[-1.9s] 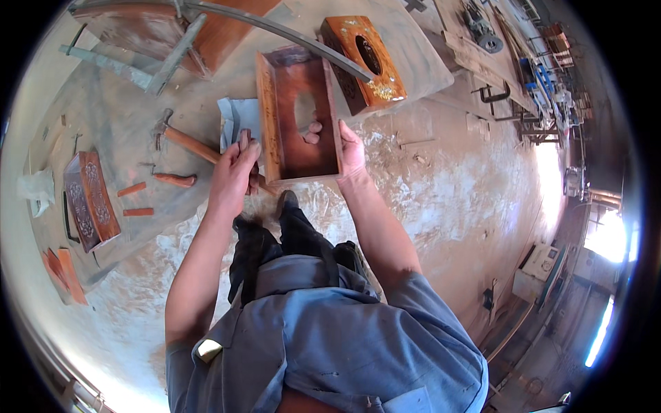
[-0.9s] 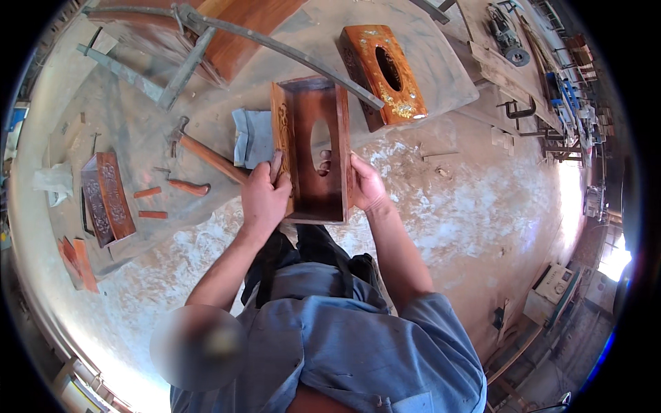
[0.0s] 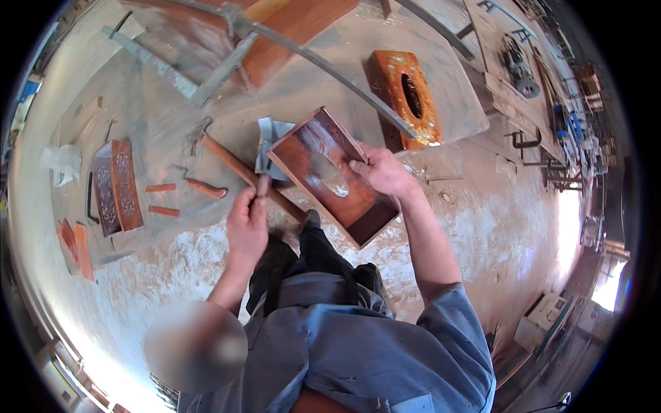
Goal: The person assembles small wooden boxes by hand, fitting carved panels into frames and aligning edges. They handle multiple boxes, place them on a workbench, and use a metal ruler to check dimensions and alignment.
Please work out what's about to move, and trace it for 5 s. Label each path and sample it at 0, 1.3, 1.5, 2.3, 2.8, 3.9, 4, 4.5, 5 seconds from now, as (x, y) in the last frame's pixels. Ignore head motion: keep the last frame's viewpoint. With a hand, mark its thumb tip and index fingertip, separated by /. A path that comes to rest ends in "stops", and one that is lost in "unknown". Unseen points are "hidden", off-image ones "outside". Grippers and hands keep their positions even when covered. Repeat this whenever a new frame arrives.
reddish carved wooden tissue box: (334, 176) (313, 139) (314, 140) (313, 139) (315, 137) (310, 138) (311, 138) (309, 140) (316, 139)
small wooden strip: (261, 193) (256, 136) hidden hidden hidden hidden hidden hidden hidden
left hand: (262, 201)/(264, 195) (259, 143)/(255, 146) (258, 142)/(252, 146) (262, 143)/(255, 155) (262, 146)/(257, 159) (268, 149)/(262, 159) stops
right hand: (353, 166)/(344, 152) (315, 119)/(302, 118) (314, 117)/(301, 117) (314, 116)/(302, 113) (293, 176)/(292, 149) (295, 178)/(298, 171) stops

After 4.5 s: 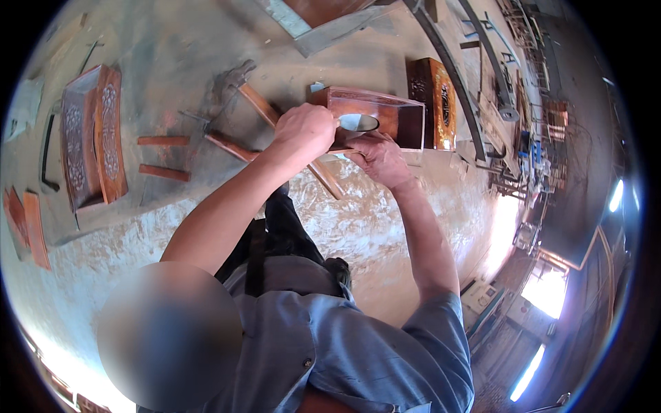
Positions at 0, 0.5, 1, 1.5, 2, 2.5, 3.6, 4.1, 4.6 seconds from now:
orange-brown inlaid wooden tissue box: (434, 103) (434, 103) (434, 103) (437, 103) (453, 128) (460, 166) (439, 198) (451, 203) (445, 204)
small wooden strip: hidden hidden hidden hidden hidden (331, 153) (468, 156) (468, 160) (458, 158)
left hand: (336, 122)/(320, 131) (331, 117)/(315, 128) (308, 114)/(291, 123) (309, 109)/(287, 121) (308, 108)/(286, 119) (336, 147)/(332, 158) (463, 158)/(468, 152) (461, 163)/(463, 159) (451, 161)/(449, 161)
right hand: (350, 155)/(351, 146) (345, 155)/(347, 147) (363, 163)/(367, 138) (419, 114)/(433, 107) (465, 137)/(458, 132) (472, 187)/(465, 175) (463, 208)/(444, 201) (462, 207)/(439, 197) (456, 207)/(434, 199)

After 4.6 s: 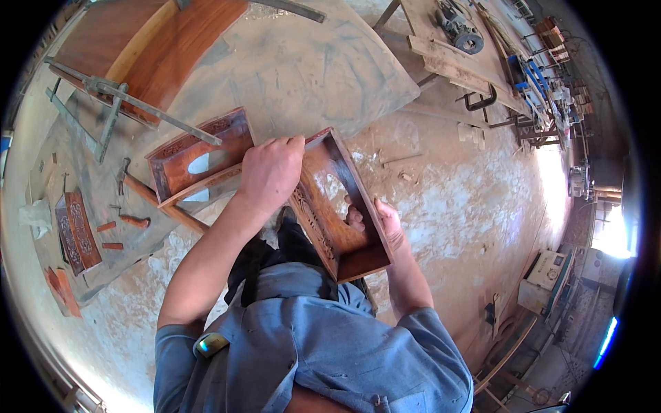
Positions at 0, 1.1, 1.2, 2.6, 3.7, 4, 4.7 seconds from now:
orange-brown inlaid wooden tissue box: (337, 206) (349, 205) (349, 205) (346, 206) (355, 216) (357, 214) (352, 209)
small wooden strip: (309, 140) (312, 145) (311, 145) (309, 149) (331, 161) (327, 159) (320, 159)
left hand: (294, 151)/(293, 153) (299, 153)/(295, 155) (298, 153)/(294, 155) (294, 158)/(292, 156) (321, 171)/(317, 170) (323, 172)/(310, 173) (311, 168)/(302, 176)

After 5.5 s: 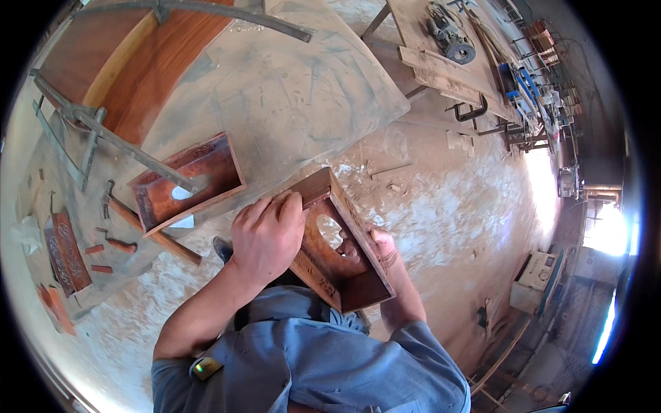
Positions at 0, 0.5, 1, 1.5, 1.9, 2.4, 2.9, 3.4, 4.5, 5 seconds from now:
orange-brown inlaid wooden tissue box: (336, 241) (333, 240) (331, 236) (331, 238) (330, 237) (330, 214) (333, 204) (368, 161) (322, 103) (302, 113)
small wooden strip: (309, 203) (308, 206) (303, 205) (303, 204) (299, 201) (284, 166) (284, 158) (277, 176) (166, 287) (157, 286)
left hand: (300, 211)/(297, 197) (295, 213)/(296, 193) (295, 212)/(293, 188) (293, 211)/(292, 189) (291, 207)/(287, 190) (285, 176)/(277, 176) (286, 171)/(281, 175) (285, 184)/(275, 193) (158, 278)/(180, 277) (151, 280)/(163, 271)
right hand: (376, 233)/(345, 236) (376, 231)/(343, 239) (372, 227)/(344, 242) (372, 230)/(342, 240) (371, 222)/(340, 241) (408, 216)/(370, 208) (402, 217)/(396, 197) (417, 143)/(410, 137) (328, 55)/(335, 53) (343, 92)/(340, 85)

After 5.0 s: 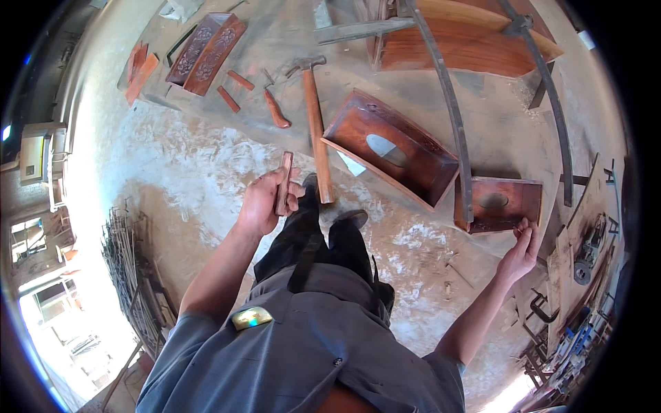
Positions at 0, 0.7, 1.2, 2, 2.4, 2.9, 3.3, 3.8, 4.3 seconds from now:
small wooden strip: (284, 183) (242, 153) (216, 124) (228, 107) (221, 104) stops
left hand: (280, 169)/(296, 174) (247, 146)/(256, 145) (218, 120)/(222, 123) (228, 104)/(227, 113) (229, 117)/(231, 116) (241, 189)/(242, 183) (227, 211)/(234, 222) (202, 151)/(205, 149) (179, 89)/(178, 82)
right hand: (529, 229)/(531, 220) (342, 216)/(343, 209) (285, 191)/(291, 187) (311, 212)/(319, 207) (317, 215)/(324, 211) (308, 203)/(316, 198) (294, 198)/(303, 194) (291, 212)/(299, 206) (304, 229)/(313, 226)

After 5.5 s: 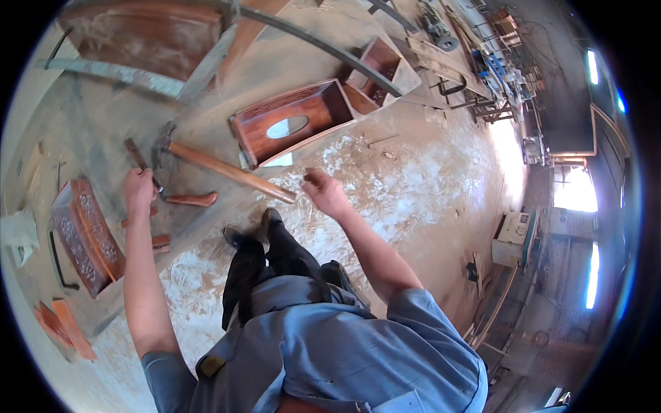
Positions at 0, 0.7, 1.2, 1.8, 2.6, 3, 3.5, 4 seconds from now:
reddish carved wooden tissue box: (293, 122) (293, 122) (286, 126) (284, 128) (287, 155) (248, 236) (271, 388) (244, 409)
orange-brown inlaid wooden tissue box: (373, 74) (370, 78) (392, 85) (396, 147) (386, 161) (369, 173) (408, 216) (383, 274)
wood-handled chisel: (143, 166) (159, 135) (159, 135) (159, 135) (159, 135) (159, 135) (159, 135) hidden
left hand: (148, 168)/(152, 178) (271, 161)/(262, 142) (240, 122)/(229, 105) (240, 120)/(237, 102) (269, 143)/(258, 142) (226, 256)/(220, 250) outside/(269, 408) outside
right hand: (303, 184)/(308, 172) (376, 86)/(369, 94) (400, 96)/(390, 96) (404, 163)/(394, 161) (391, 178)/(384, 176) (382, 179)/(374, 176) (413, 201)/(401, 200) (402, 228)/(385, 226)

